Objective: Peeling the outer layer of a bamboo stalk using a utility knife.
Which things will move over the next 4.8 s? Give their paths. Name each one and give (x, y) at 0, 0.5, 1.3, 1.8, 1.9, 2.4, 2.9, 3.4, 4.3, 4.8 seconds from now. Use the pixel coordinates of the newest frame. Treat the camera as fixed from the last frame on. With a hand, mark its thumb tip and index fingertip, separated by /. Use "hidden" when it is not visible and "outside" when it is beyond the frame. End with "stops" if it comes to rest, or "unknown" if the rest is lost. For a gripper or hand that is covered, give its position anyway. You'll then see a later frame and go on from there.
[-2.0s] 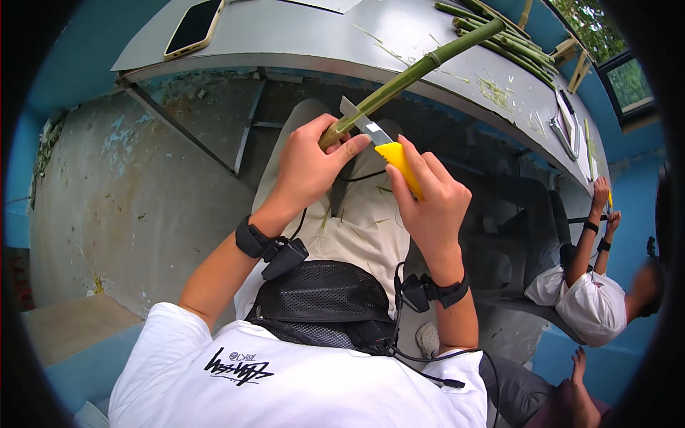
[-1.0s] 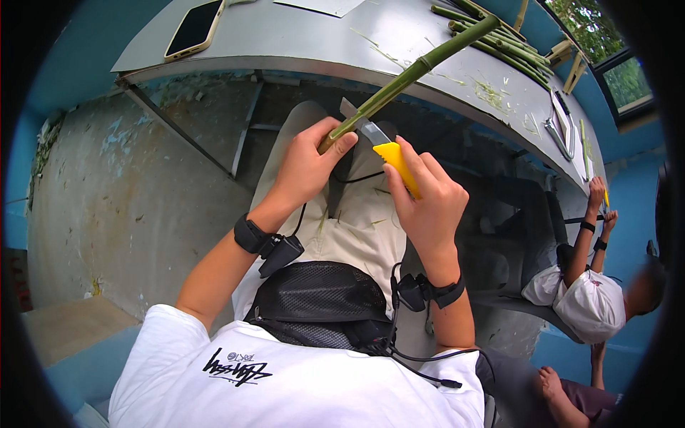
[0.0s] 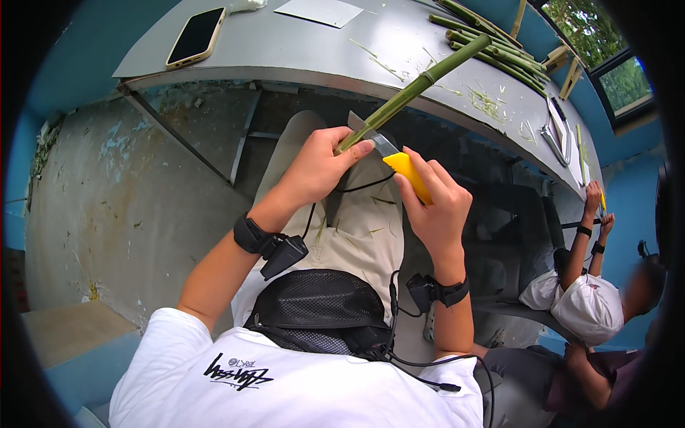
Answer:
green bamboo stalk: (390, 108) (389, 112) (390, 112) (390, 110) (390, 110) (384, 112) (374, 125) (388, 118) (389, 85) (397, 89)
yellow utility knife: (397, 162) (400, 161) (403, 160) (403, 161) (404, 160) (406, 161) (432, 152) (461, 166) (396, 179) (392, 178)
left hand: (372, 145)/(352, 158) (375, 141)/(338, 158) (375, 142)/(369, 135) (377, 144)/(357, 133) (377, 144)/(357, 134) (380, 140)/(350, 137) (362, 150)/(343, 151) (360, 160)/(374, 135) (359, 157)/(376, 141) (371, 168)/(375, 145)
right hand: (398, 177)/(407, 147) (399, 176)/(411, 147) (402, 174)/(413, 146) (401, 176)/(413, 146) (401, 175)/(414, 146) (408, 175)/(420, 145) (427, 164)/(443, 140) (456, 175)/(465, 161) (397, 192)/(400, 167) (395, 194)/(397, 165)

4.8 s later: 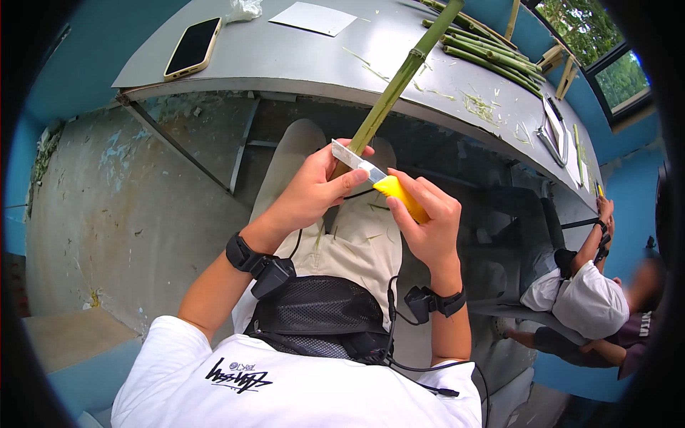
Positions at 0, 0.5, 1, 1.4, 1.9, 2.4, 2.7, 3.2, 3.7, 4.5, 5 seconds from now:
green bamboo stalk: (390, 96) (390, 100) (391, 108) (389, 110) (387, 115) (387, 113) (388, 113) (388, 116) (377, 121) (373, 125) (366, 132)
left hand: (366, 175)/(369, 152) (369, 180)/(362, 166) (370, 176)/(352, 172) (369, 174)/(349, 168) (353, 160)/(357, 154) (370, 166)/(357, 156) (371, 162)/(343, 163) (362, 158)/(339, 163) (357, 157)/(346, 157) (356, 167)/(337, 167) (354, 166)/(322, 170)
right hand: (390, 200)/(392, 172) (384, 200)/(390, 169) (383, 198)/(392, 166) (384, 196)/(393, 166) (387, 188)/(394, 162) (387, 187)/(394, 159) (387, 186)/(397, 157) (387, 187)/(399, 157) (385, 187)/(398, 160) (379, 200)/(384, 165) (380, 202)/(387, 162)

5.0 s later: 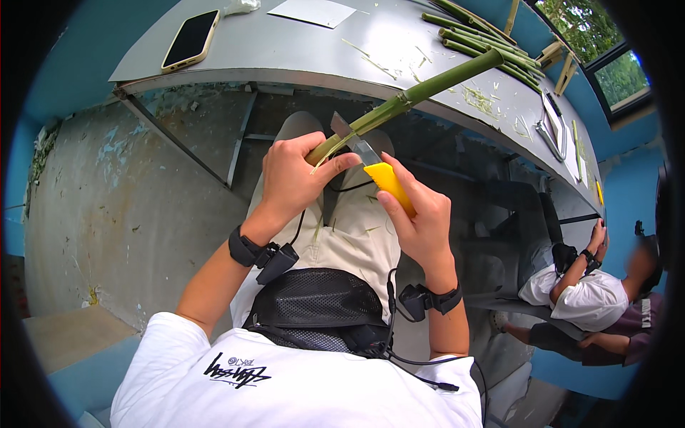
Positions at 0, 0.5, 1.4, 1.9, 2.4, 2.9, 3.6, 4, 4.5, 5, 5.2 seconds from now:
green bamboo stalk: (365, 123) (371, 120) (355, 129) (354, 125) (348, 132) (366, 130) (362, 87) (380, 98) (374, 104) (369, 117) (373, 119)
yellow utility knife: (379, 172) (388, 170) (386, 169) (386, 166) (386, 167) (417, 166) (394, 186) (386, 186) (383, 184) (385, 182) (390, 181)
left hand: (353, 157)/(321, 162) (350, 152)/(342, 147) (350, 150)/(323, 157) (361, 159)/(335, 159) (357, 152)/(321, 155) (345, 159)/(351, 159) (348, 159)/(366, 140) (359, 176)/(367, 151) (364, 171)/(354, 163) (355, 169)/(337, 166) (344, 162)/(344, 152)
right hand: (379, 193)/(386, 154) (386, 189)/(393, 151) (384, 190)/(393, 150) (385, 185)/(393, 149) (384, 186)/(393, 150) (411, 182)/(419, 156) (392, 202)/(397, 177) (388, 202)/(390, 166) (383, 201)/(390, 162) (383, 200)/(393, 161) (388, 198)/(397, 160)

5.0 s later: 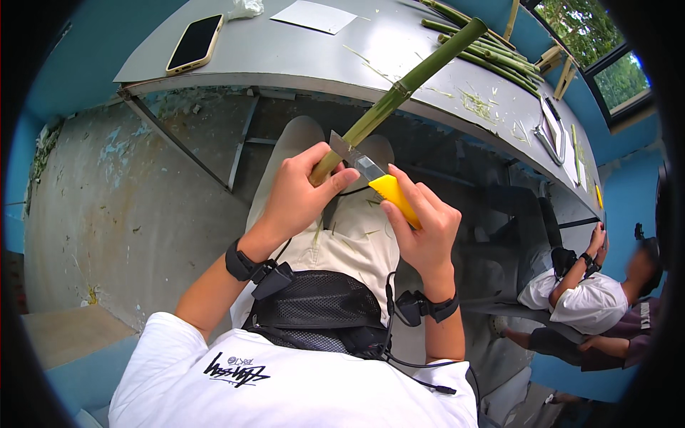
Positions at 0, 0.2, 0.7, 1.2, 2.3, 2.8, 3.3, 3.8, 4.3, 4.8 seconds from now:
green bamboo stalk: (369, 122) (373, 123) (372, 127) (364, 135) (352, 140) (344, 146) (341, 148) (336, 153) (335, 157) (331, 163)
left hand: (355, 172)/(338, 169) (344, 166)/(344, 155) (353, 175)/(349, 152) (353, 176)/(335, 167) (354, 171)/(334, 164) (345, 172)/(333, 163) (353, 179)/(341, 165) (357, 178)/(329, 168) (359, 179)/(334, 165) (356, 178)/(342, 161)

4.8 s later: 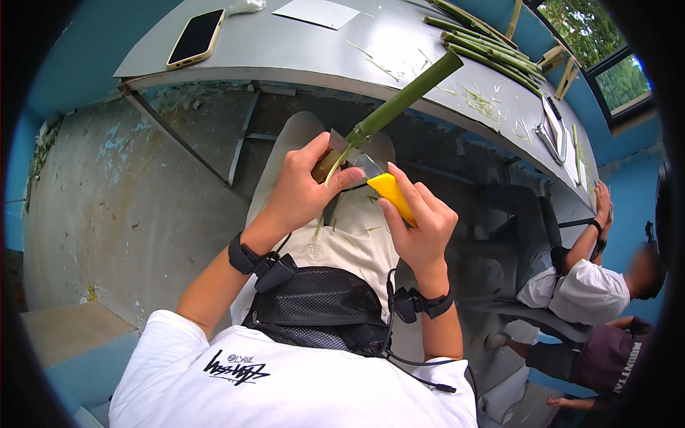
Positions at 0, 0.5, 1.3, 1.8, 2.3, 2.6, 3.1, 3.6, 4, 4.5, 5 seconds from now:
green bamboo stalk: (333, 158) (327, 161) (352, 140) (354, 145) (342, 150) (331, 156) (340, 155) (327, 159) (322, 165) (333, 160) (353, 142)
yellow utility knife: (383, 184) (383, 186) (406, 178) (388, 186) (387, 184) (385, 184) (388, 180) (386, 182) (384, 180) (392, 178) (396, 179)
left hand: (358, 174)/(344, 157) (357, 172)/(332, 159) (351, 161)/(363, 149) (368, 173)/(359, 171) (367, 172)/(332, 181) (363, 172)/(318, 183) (355, 165)/(343, 160) (357, 166)/(329, 165) (359, 162)/(320, 178) (357, 162)/(343, 169) (350, 161)/(361, 144)
right hand: (380, 200)/(391, 162) (381, 201)/(393, 163) (403, 194)/(410, 164) (387, 202)/(394, 165) (384, 201)/(395, 162) (382, 201)/(394, 163) (385, 196)/(397, 160) (383, 199)/(395, 161) (386, 196)/(397, 160) stops

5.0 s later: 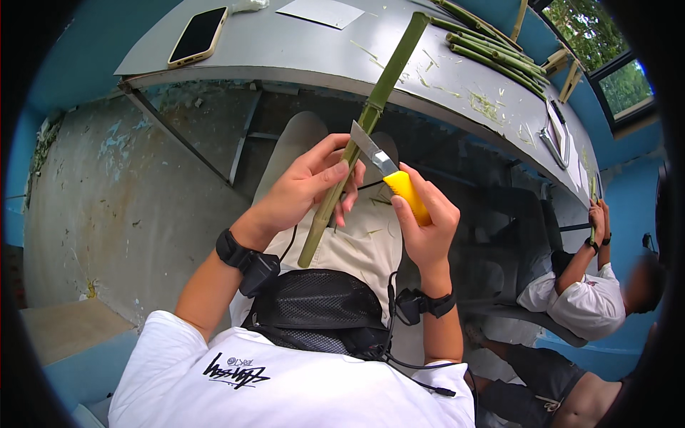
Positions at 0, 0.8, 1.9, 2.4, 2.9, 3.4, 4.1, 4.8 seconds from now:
green bamboo stalk: (355, 144) (372, 118) (400, 99) (401, 111) (402, 114) (385, 100) (384, 105) (418, 139)
yellow utility knife: (398, 182) (395, 192) (387, 202) (388, 204) (386, 207) (392, 193) (416, 190) (429, 181)
left hand: (352, 164)/(363, 146) (350, 177)/(364, 142) (369, 200)/(383, 175) (370, 201)/(381, 184) (371, 199)/(367, 196) (378, 182)/(352, 201) (340, 178)/(349, 172) (364, 197)/(368, 190)
right hand: (390, 197)/(404, 164) (389, 207)/(400, 174) (389, 216)/(390, 180) (390, 214)/(392, 181) (388, 217)/(391, 185) (392, 204)/(400, 170) (406, 201)/(425, 170) (410, 180)/(423, 175)

